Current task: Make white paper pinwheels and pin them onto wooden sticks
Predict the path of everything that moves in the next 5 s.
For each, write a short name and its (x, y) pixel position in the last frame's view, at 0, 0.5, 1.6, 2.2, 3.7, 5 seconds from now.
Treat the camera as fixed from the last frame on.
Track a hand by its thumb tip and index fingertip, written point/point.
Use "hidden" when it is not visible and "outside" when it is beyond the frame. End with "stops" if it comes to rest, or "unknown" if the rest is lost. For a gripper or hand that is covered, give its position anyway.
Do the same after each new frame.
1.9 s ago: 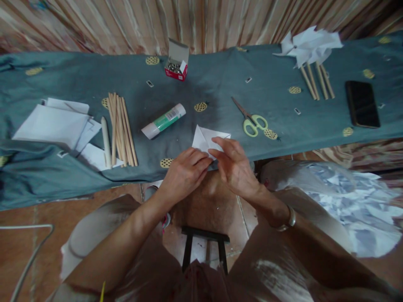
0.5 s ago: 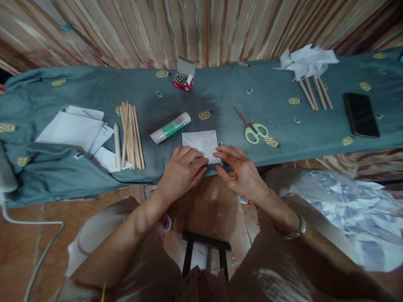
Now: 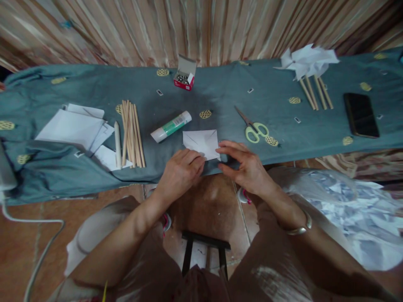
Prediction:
white paper pinwheel: (201, 147) (206, 152) (206, 151) (206, 151) (209, 151) (205, 151)
right hand: (221, 164)/(214, 154) (215, 161)/(212, 162) (211, 157)/(210, 159) (210, 157)/(209, 158) (226, 151)/(216, 141) (221, 165)/(214, 157)

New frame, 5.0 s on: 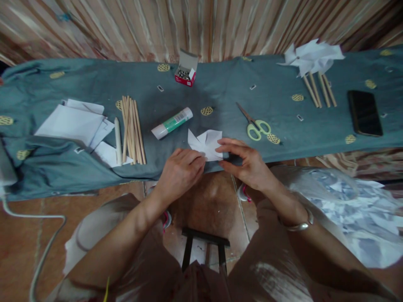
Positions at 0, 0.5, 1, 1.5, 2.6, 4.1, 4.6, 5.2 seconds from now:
left hand: (204, 163)/(205, 162) (205, 166)/(206, 166) (206, 166)/(211, 160) (207, 166)/(211, 163) (207, 164)/(210, 162) (206, 164)/(209, 164) (206, 163)/(209, 162) (195, 154)/(198, 153)
right hand: (222, 162)/(215, 154) (214, 157)/(212, 159) (212, 154)/(211, 157) (211, 153)/(210, 156) (211, 153)/(210, 155) (211, 158)/(202, 155) (222, 153)/(208, 149) (223, 145)/(219, 136)

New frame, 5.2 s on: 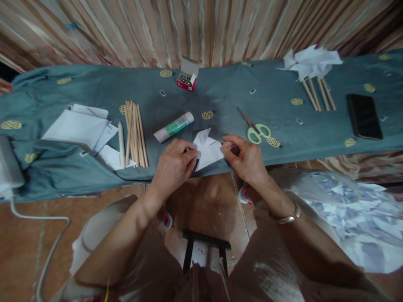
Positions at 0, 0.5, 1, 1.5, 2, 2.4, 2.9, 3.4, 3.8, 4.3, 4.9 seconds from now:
left hand: (196, 157)/(199, 156) (207, 166)/(208, 163) (205, 167)/(206, 166) (205, 171)/(207, 169) (207, 172)/(212, 167) (208, 172)/(211, 169) (208, 172)/(211, 169) (208, 171)/(211, 170) (208, 172)/(211, 169) (207, 169)/(209, 165) (192, 161)/(191, 151)
right hand: (224, 148)/(220, 140) (224, 151)/(220, 144) (222, 165)/(216, 157) (214, 163)/(214, 162) (213, 159)/(212, 161) (212, 159)/(212, 161) (212, 160)/(212, 160) (212, 159)/(208, 157) (212, 164)/(202, 160) (214, 164)/(202, 160) (212, 162)/(205, 160)

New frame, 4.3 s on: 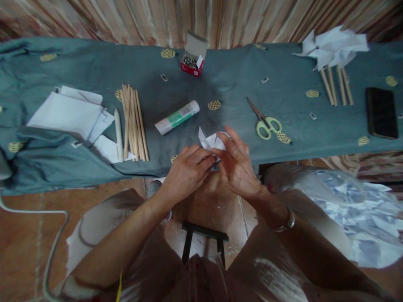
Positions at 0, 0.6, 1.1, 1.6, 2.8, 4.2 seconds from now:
white paper pinwheel: (212, 146) (211, 146) (207, 145) (204, 149) (211, 152) (207, 146)
left hand: (212, 166)/(215, 161) (198, 157)/(196, 146) (197, 144)/(202, 142) (212, 156)/(204, 140) (217, 158)/(206, 138) (213, 151)/(206, 147)
right hand: (220, 160)/(207, 155) (218, 157)/(211, 155) (214, 157)/(205, 151) (215, 171)/(203, 153) (218, 157)/(220, 132) (209, 149)/(214, 137)

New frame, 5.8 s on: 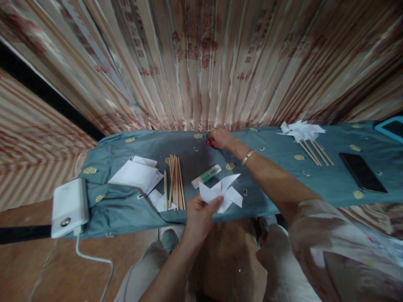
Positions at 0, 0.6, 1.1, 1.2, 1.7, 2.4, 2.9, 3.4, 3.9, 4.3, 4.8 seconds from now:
white paper pinwheel: (222, 193) (227, 193) (228, 192) (227, 192) (217, 189) (224, 187) (226, 190) (231, 192) (236, 192) (239, 193) (240, 193)
small metal thumbtack: hidden hidden (212, 136) (212, 135) (238, 175) (239, 178) (239, 183) (243, 184) (260, 183) (246, 200) (244, 197)
left hand: (227, 197)/(221, 196) (234, 196)/(228, 195) (233, 194)/(228, 194) (233, 195)/(227, 194) (223, 193)/(217, 189) (230, 191)/(222, 188) (231, 193)/(224, 190) (237, 196)/(230, 193) (242, 197)/(234, 191) (246, 196)/(238, 192) (250, 198)/(241, 193)
right hand: (213, 141)/(211, 141) (212, 141)/(211, 139) (216, 138)/(213, 138) (216, 137)/(213, 136) (241, 177)/(235, 176) (240, 178)/(240, 180) (242, 187)/(237, 186) (247, 187)/(242, 185) (259, 184)/(258, 185) (248, 201)/(248, 202) (246, 199)/(246, 199)

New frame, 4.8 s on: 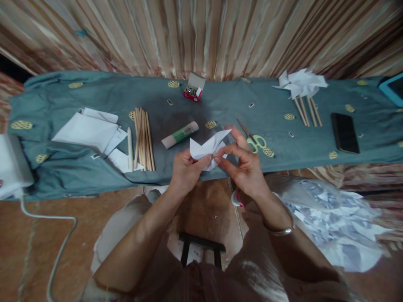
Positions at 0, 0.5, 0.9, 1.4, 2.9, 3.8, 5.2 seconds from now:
left hand: (219, 156)/(211, 151) (219, 156)/(212, 152) (219, 156)/(212, 152) (221, 158)/(213, 153) (218, 156)/(212, 152) (217, 156)/(210, 150) (203, 159)/(198, 152)
right hand: (216, 158)/(216, 158) (217, 157)/(216, 158) (217, 157)/(216, 158) (215, 156)/(215, 157) (213, 156)/(218, 138) (211, 154)/(214, 143) (211, 154)/(215, 142)

